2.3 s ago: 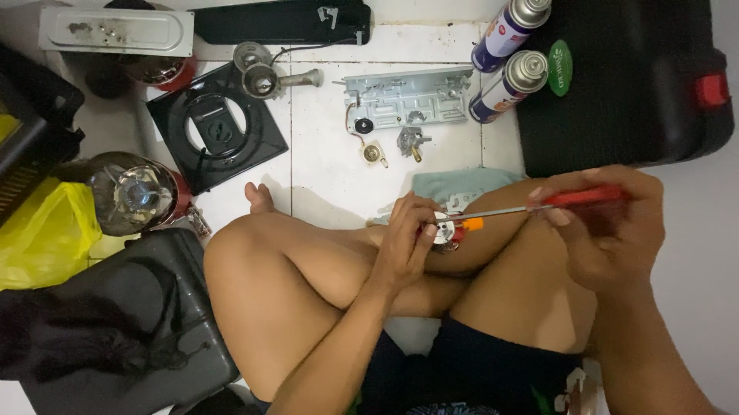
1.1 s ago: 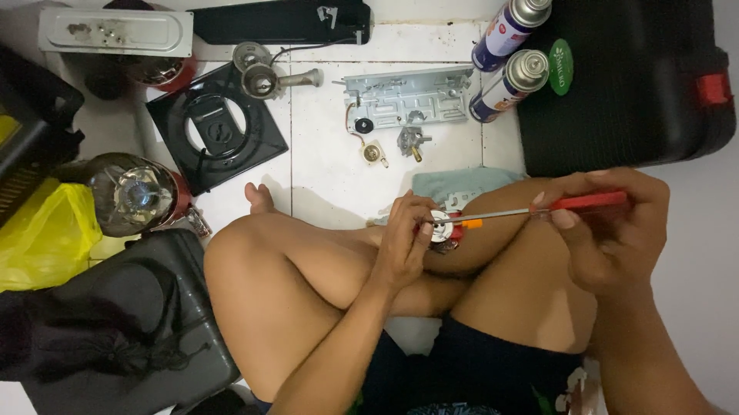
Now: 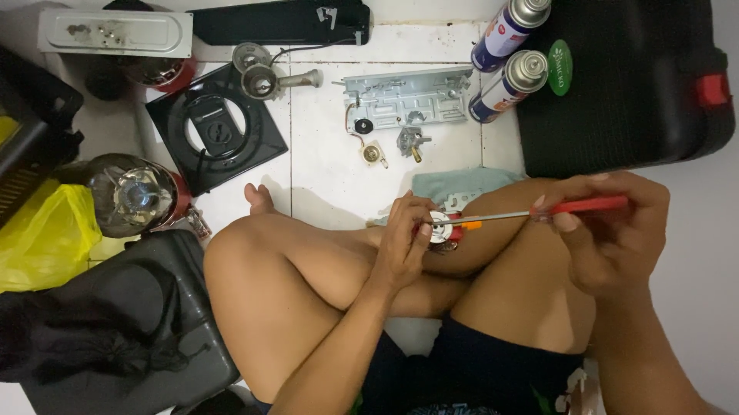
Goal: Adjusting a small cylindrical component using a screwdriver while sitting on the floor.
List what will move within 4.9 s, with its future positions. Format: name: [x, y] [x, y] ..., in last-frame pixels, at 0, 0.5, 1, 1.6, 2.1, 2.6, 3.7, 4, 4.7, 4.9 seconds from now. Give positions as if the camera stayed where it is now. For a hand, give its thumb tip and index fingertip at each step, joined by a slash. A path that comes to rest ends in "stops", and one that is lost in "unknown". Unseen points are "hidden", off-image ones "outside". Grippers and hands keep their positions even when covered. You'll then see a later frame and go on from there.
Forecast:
red-handled screwdriver: [533, 213] [534, 216] [529, 218] [532, 224] [539, 219] [540, 211] [521, 214] [519, 213] [504, 216] [514, 214]
left hand: [430, 224]/[431, 222] [432, 224]/[433, 221] [432, 222]/[435, 220] [430, 221]/[435, 215] [430, 222]/[435, 209] [452, 244]/[442, 209] stops
right hand: [553, 212]/[599, 182] [545, 219]/[599, 193] [527, 224]/[582, 199] [533, 231]/[590, 207] [546, 217]/[604, 199] [553, 201]/[602, 182] [523, 209]/[569, 187] [518, 210]/[564, 183] [499, 218]/[538, 190] [515, 213]/[557, 187]

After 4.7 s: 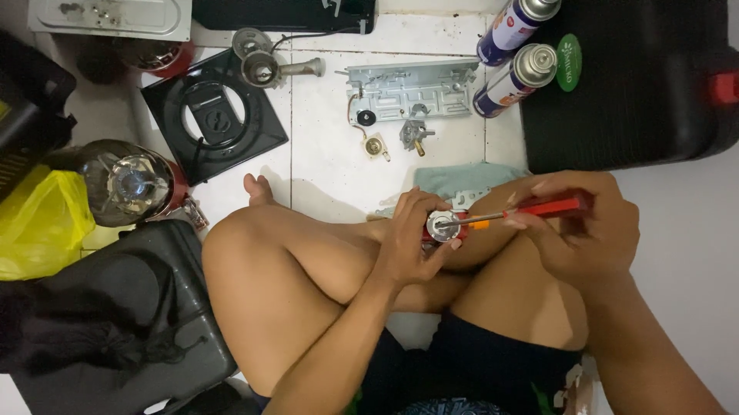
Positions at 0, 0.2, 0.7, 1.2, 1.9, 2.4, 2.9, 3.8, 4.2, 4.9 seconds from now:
red-handled screwdriver: [509, 213] [519, 211] [547, 191] [547, 192] [543, 197] [541, 195] [542, 208] [529, 210] [524, 211] [470, 211]
left hand: [459, 241]/[449, 208] [457, 241]/[447, 207] [441, 225]/[442, 212] [437, 220]/[439, 218] [435, 218]/[437, 214] [438, 219]/[438, 207] [455, 235]/[448, 204] stops
right hand: [504, 215]/[546, 187] [520, 210]/[564, 184] [580, 176]/[608, 163] [577, 182]/[604, 163] [575, 194]/[599, 170] [571, 189]/[598, 167] [546, 205]/[601, 179] [534, 206]/[581, 177] [520, 215]/[570, 185] [525, 210]/[501, 197]

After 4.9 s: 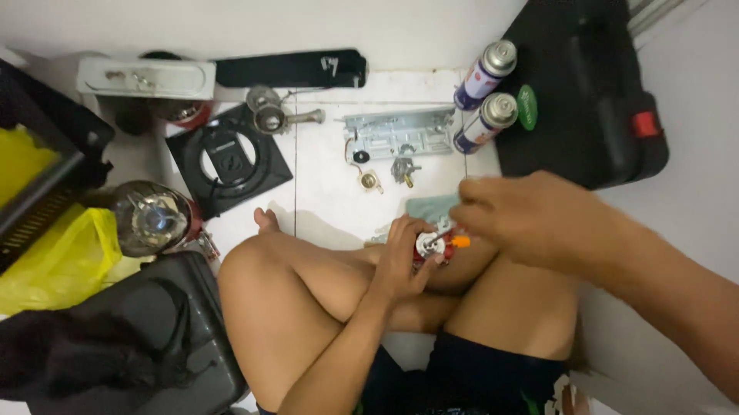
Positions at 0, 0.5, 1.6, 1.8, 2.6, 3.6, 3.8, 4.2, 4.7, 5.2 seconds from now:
red-handled screwdriver: [447, 232] [452, 245] [443, 248] [443, 246] [439, 244] [444, 240] [434, 244] [443, 240] [430, 243] [440, 240]
right hand: [492, 229]/[471, 219] [491, 244]/[467, 228] [451, 243]/[462, 220] [469, 236]/[456, 223] [467, 239]/[472, 234] [466, 232]/[453, 199] [460, 237]/[461, 230] [459, 240]/[474, 221] [454, 244]/[457, 237] [456, 245]/[451, 222]

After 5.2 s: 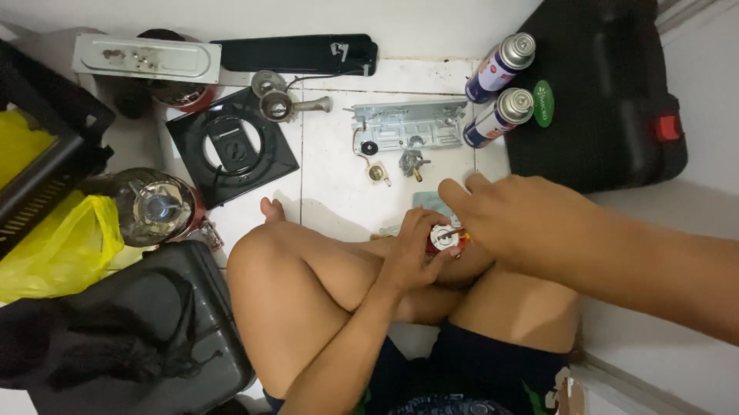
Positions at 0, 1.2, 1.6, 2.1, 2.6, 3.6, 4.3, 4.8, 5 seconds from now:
red-handled screwdriver: [456, 231] [456, 231] [452, 233] [515, 267] [525, 280] [468, 267] [461, 259] [460, 242] [449, 235]
small red and silver cylindrical valve with orange tip: [446, 239] [444, 239] [444, 239] [463, 247] [443, 252] [401, 230] [393, 220] stops
left hand: [459, 249]/[446, 224] [459, 249]/[447, 224] [458, 251]/[449, 225] [468, 252]/[465, 229] [441, 263]/[451, 234] [388, 239]/[402, 211] [392, 236]/[393, 203] [399, 233]/[398, 203] [399, 238]/[397, 203]
right hand: [472, 236]/[468, 213] [487, 219]/[493, 223] [474, 231]/[486, 216] [545, 284]/[549, 284] [528, 291]/[538, 293] [470, 280]/[476, 272] [451, 262]/[460, 260] [462, 250]/[463, 244] [460, 245]/[461, 239]

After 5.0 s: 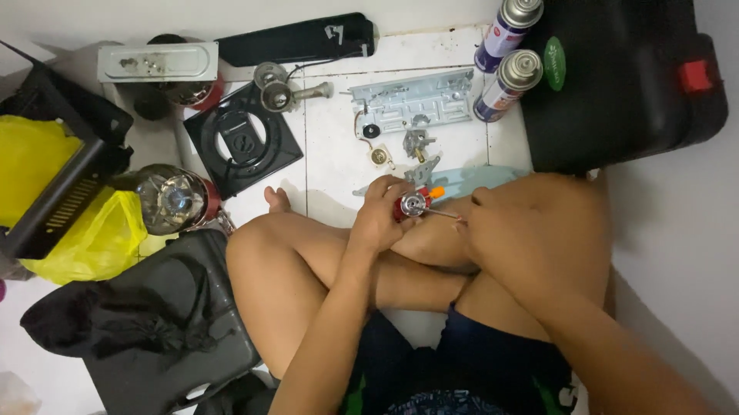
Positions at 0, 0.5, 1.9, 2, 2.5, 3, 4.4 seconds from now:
red-handled screwdriver: [461, 218] [455, 226] [457, 227] [457, 227] [442, 226] [447, 230] [452, 222]
left hand: [415, 222]/[410, 187] [413, 213]/[418, 176] [427, 217]/[421, 178] [433, 220]/[423, 180] [427, 222]/[424, 192] [421, 223]/[425, 186] [430, 220]/[424, 192]
right hand: [472, 228]/[475, 221] [473, 245]/[466, 238] [468, 244]/[465, 234] [466, 243]/[464, 232] [460, 234]/[464, 241] [473, 254]/[465, 250] [471, 240]/[474, 240]

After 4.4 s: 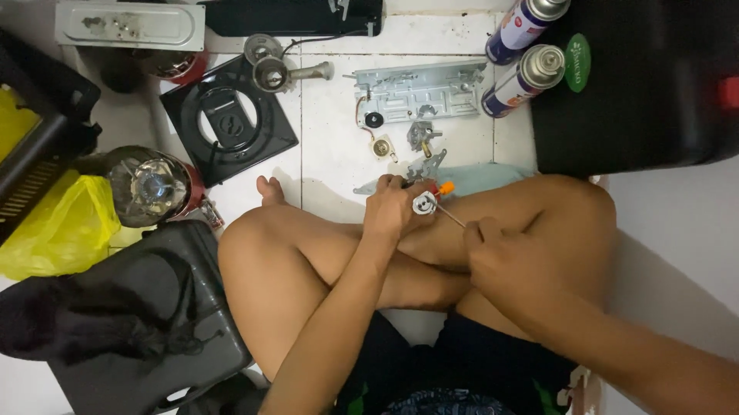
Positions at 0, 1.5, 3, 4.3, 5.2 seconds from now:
red-handled screwdriver: [464, 226] [458, 228] [460, 219] [446, 229] [457, 236]
left hand: [432, 218]/[427, 189] [437, 219]/[429, 192] [432, 221]/[434, 185] [421, 209]/[423, 188] [410, 198]/[412, 190]
right hand: [484, 245]/[486, 245] [480, 249]/[478, 244] [500, 220]/[507, 226] [462, 233]/[472, 256] [479, 244]/[496, 246]

